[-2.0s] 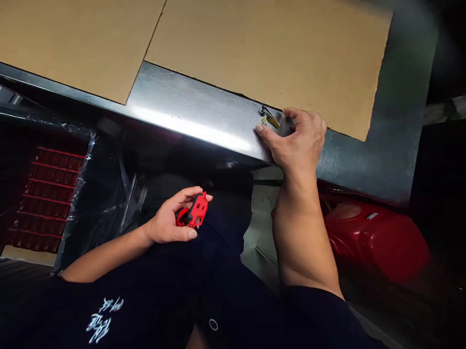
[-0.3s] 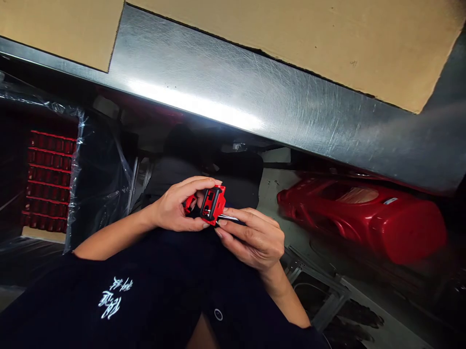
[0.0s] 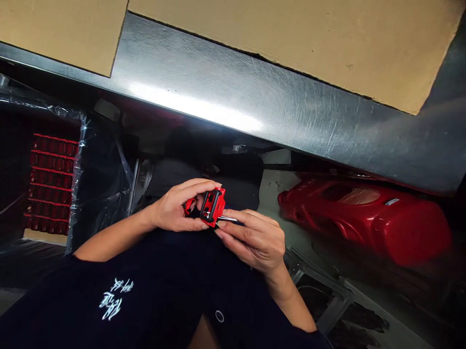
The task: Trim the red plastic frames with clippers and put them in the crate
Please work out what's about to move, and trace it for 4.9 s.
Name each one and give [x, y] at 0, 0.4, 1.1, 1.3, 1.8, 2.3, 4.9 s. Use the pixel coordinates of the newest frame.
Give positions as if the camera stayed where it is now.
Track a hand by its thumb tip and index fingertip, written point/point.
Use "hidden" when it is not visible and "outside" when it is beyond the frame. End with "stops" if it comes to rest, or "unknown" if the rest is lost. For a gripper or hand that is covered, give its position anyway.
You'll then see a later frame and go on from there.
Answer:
metal nail clippers with yellow grip: [229, 221] [224, 217] [214, 214] [225, 200] [286, 101] [288, 94] [288, 94]
red and black plastic frame: [210, 207] [206, 204] [201, 201] [192, 192] [188, 191] [196, 193] hidden
left hand: [210, 229]/[221, 184] [204, 231]/[216, 182] [200, 216]/[214, 174] [198, 216]/[201, 172] [196, 222]/[188, 176] [199, 222]/[196, 167] [105, 244]/[103, 246]
right hand: [219, 229]/[218, 228] [218, 227]/[213, 225] [214, 223]/[208, 223] [229, 212]/[227, 212] [273, 113]/[284, 120] [226, 186]/[227, 190] unknown

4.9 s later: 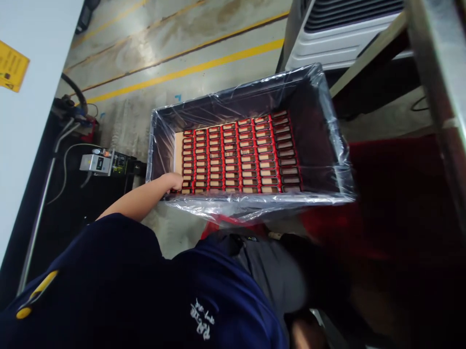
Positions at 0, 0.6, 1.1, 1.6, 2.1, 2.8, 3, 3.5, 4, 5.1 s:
red and black plastic frame: hidden hidden [316, 342] outside outside outside outside outside outside outside

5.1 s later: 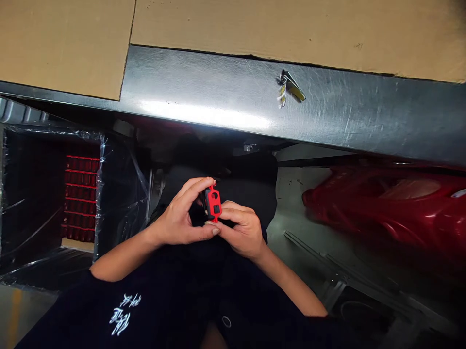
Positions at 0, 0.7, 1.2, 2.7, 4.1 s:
left hand: [218, 231]/[216, 179] [218, 228]/[217, 181] [217, 221]/[218, 181] [218, 219]/[201, 194] [218, 221]/[210, 186]
right hand: [208, 220]/[205, 221] [210, 218]/[207, 218] [219, 212]/[206, 218] [219, 214]/[216, 205] [211, 217]/[215, 212]

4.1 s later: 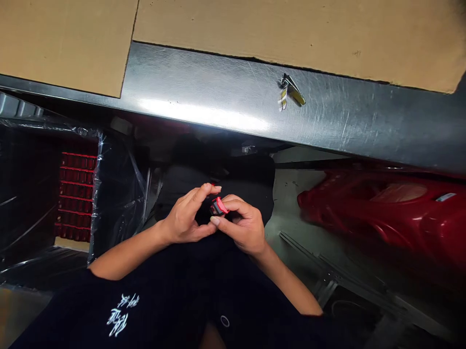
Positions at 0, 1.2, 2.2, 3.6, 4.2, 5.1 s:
metal nail clippers with yellow grip: [291, 90] [291, 90] [291, 90] [297, 133] [227, 230] [222, 224]
red and black plastic frame: [216, 207] [218, 201] [212, 204] [199, 204] [212, 216] [208, 211]
left hand: [217, 221]/[211, 186] [215, 218]/[219, 187] [215, 215]/[215, 179] [204, 230]/[198, 181] [214, 237]/[215, 195] [211, 232]/[209, 189]
right hand: [211, 217]/[214, 212] [217, 211]/[213, 206] [221, 211]/[203, 211] [304, 130]/[304, 117] [223, 239]/[224, 238] [220, 234]/[220, 231]

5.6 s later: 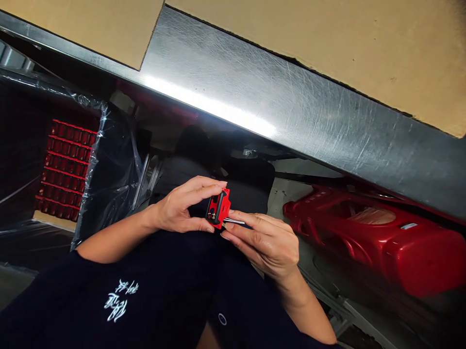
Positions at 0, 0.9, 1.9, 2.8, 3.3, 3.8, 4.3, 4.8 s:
metal nail clippers with yellow grip: [234, 223] [228, 215] [322, 107] [331, 105] stops
red and black plastic frame: [218, 208] [216, 201] [198, 199] [214, 215] [214, 218] stops
left hand: [213, 235]/[226, 188] [213, 225]/[222, 182] [206, 223]/[196, 174] [213, 220]/[224, 201] [213, 222]/[224, 203] [214, 225]/[228, 209] [215, 226]/[231, 210] [212, 225]/[227, 209]
right hand: [226, 233]/[225, 230] [227, 222]/[225, 222] [309, 121]/[329, 114] [217, 207]/[213, 217] [224, 213]/[223, 228] [219, 211]/[224, 228] [227, 219]/[232, 235] [222, 213]/[228, 231]

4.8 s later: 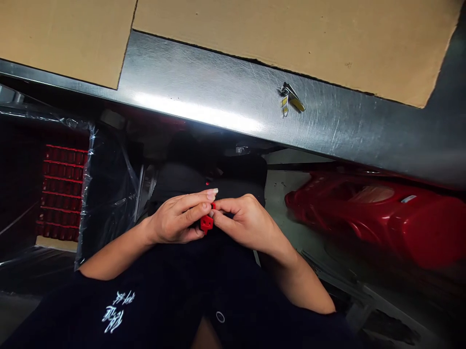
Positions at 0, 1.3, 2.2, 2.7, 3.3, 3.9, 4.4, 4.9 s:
red and black plastic frame: [207, 220] [207, 219] [200, 210] [210, 214] [210, 212] [213, 219] stops
left hand: [206, 224]/[213, 206] [207, 223]/[212, 205] [205, 228]/[198, 187] [208, 230]/[212, 189] [210, 233]/[210, 188] [213, 238]/[215, 205] stops
right hand: [213, 211]/[222, 228] [213, 214]/[221, 229] [215, 219]/[199, 214] [217, 210]/[205, 210] [215, 205]/[205, 217] unknown

